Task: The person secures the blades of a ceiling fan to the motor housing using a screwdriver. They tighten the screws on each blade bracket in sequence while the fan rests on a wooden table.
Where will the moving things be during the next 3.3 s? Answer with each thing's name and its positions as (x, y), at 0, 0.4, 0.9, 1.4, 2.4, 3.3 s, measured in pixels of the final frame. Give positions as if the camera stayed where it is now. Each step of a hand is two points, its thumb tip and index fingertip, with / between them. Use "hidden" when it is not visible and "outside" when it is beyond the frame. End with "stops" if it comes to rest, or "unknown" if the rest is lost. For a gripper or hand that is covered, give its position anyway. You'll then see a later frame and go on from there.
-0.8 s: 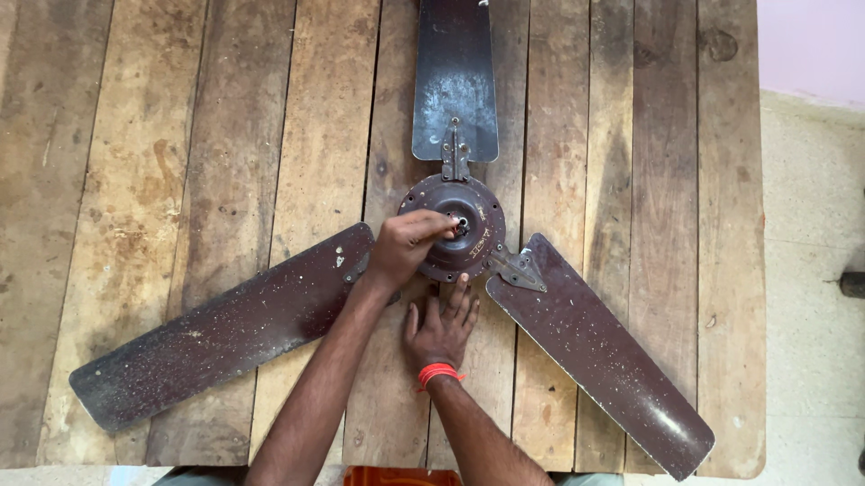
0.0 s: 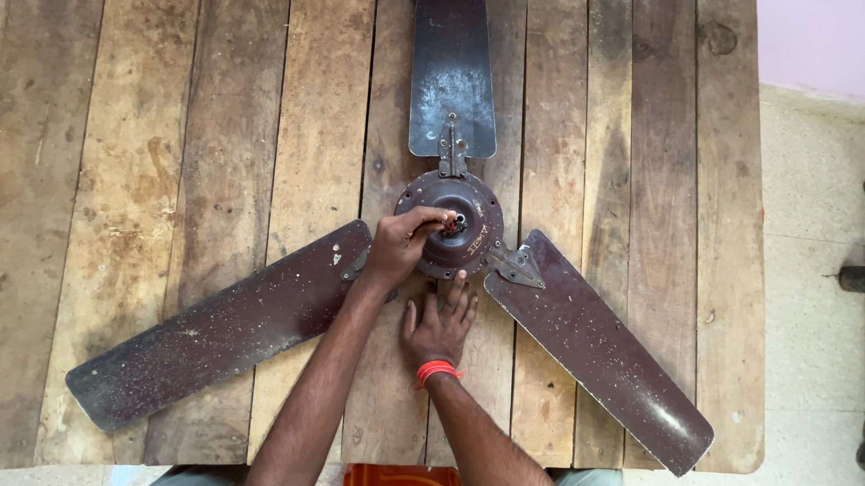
left hand: (439, 221)/(448, 212) (437, 225)/(449, 216) (443, 233)/(458, 224) (455, 227)/(460, 222) (390, 227)/(401, 215) (383, 238)/(397, 222)

